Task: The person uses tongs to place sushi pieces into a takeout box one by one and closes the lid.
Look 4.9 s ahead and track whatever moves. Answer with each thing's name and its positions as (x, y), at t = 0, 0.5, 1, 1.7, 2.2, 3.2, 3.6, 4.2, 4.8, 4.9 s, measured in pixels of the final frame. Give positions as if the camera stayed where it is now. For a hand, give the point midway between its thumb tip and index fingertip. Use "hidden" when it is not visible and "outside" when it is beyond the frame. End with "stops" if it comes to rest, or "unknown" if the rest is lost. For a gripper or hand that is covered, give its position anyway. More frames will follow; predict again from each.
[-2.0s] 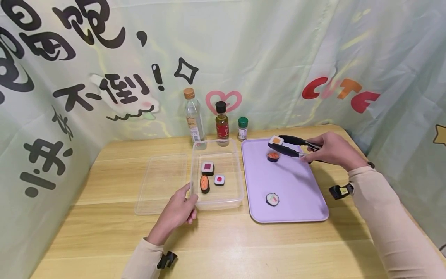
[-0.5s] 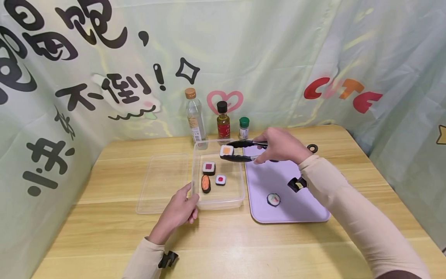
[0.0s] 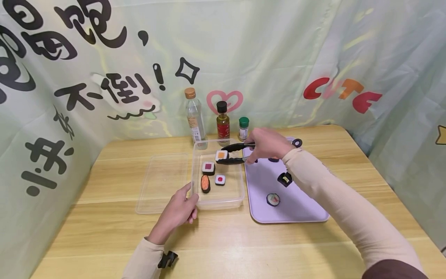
black and steel tongs: (247, 152) (241, 153) (237, 153) (237, 155) (243, 150) (284, 146) (297, 150) (301, 156) (302, 160) (302, 160)
square sushi roll with orange center: (222, 156) (219, 160) (219, 162) (220, 163) stops
right hand: (249, 157) (248, 159) (244, 159) (242, 156) (248, 157) (282, 149) (293, 152) (299, 159) (300, 163) (301, 163)

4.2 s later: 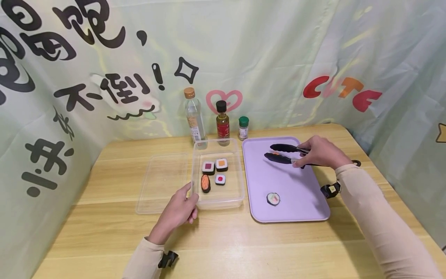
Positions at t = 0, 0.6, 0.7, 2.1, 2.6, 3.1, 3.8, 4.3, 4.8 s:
black and steel tongs: (301, 155) (302, 159) (302, 159) (300, 155) (291, 153) (277, 154) (253, 161) (241, 168) (232, 173)
oval sushi with orange topping: (274, 155) (275, 156) (275, 156) (273, 152) (262, 150) (248, 154) (227, 166) (219, 178) (216, 184)
right hand: (299, 158) (300, 162) (301, 162) (298, 158) (290, 156) (276, 159) (254, 166) (243, 174) (236, 178)

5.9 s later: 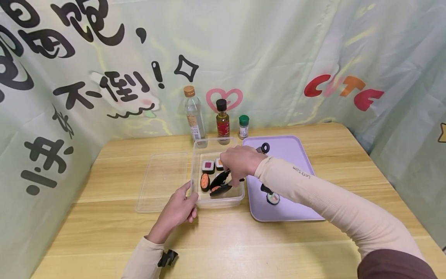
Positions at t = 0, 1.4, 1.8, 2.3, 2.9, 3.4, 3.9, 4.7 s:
black and steel tongs: (226, 178) (237, 166) (255, 161) (284, 165) (305, 192) (308, 198) (308, 199) (306, 179)
round sushi roll with multicolored filling: (273, 198) (273, 198) (273, 198) (273, 198) (273, 198) (273, 198) (273, 197) (270, 178)
right hand: (236, 180) (241, 175) (257, 165) (284, 169) (304, 194) (308, 202) (308, 201) (307, 183)

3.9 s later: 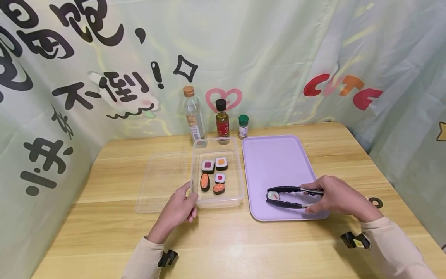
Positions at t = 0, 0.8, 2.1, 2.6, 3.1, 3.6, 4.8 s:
black and steel tongs: (307, 198) (306, 178) (250, 163) (232, 170) (222, 177) (221, 178) (230, 173)
round sushi roll with multicolored filling: (273, 196) (270, 177) (224, 174) (211, 185) (205, 192) (205, 195) (209, 198)
right hand: (307, 201) (306, 182) (254, 166) (236, 175) (228, 181) (227, 184) (234, 179)

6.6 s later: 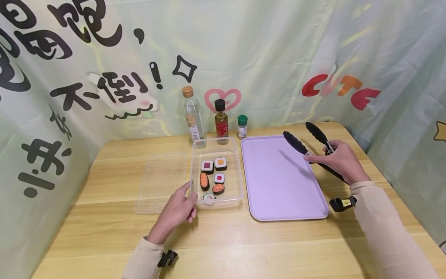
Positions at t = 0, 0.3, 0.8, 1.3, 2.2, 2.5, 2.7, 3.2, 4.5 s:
black and steel tongs: (323, 156) (329, 161) (331, 166) stops
clear plastic lid: (162, 182) (162, 182) (162, 182) (162, 182) (162, 182) (162, 182) (162, 182) (162, 182) (158, 174)
right hand: (320, 154) (326, 160) (336, 157) (337, 157) (346, 160) (341, 161) (335, 165) (310, 176) (258, 192)

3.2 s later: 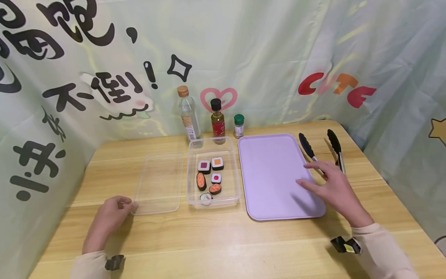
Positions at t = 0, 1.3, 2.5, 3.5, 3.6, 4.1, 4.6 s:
clear plastic lid: (159, 183) (153, 175) (203, 166) (212, 142) (210, 138) (207, 133) (212, 144)
left hand: (135, 203) (129, 195) (177, 188) (188, 156) (187, 153) (183, 149) (186, 149)
right hand: (306, 175) (254, 191) (234, 165) (243, 144) (243, 142) stops

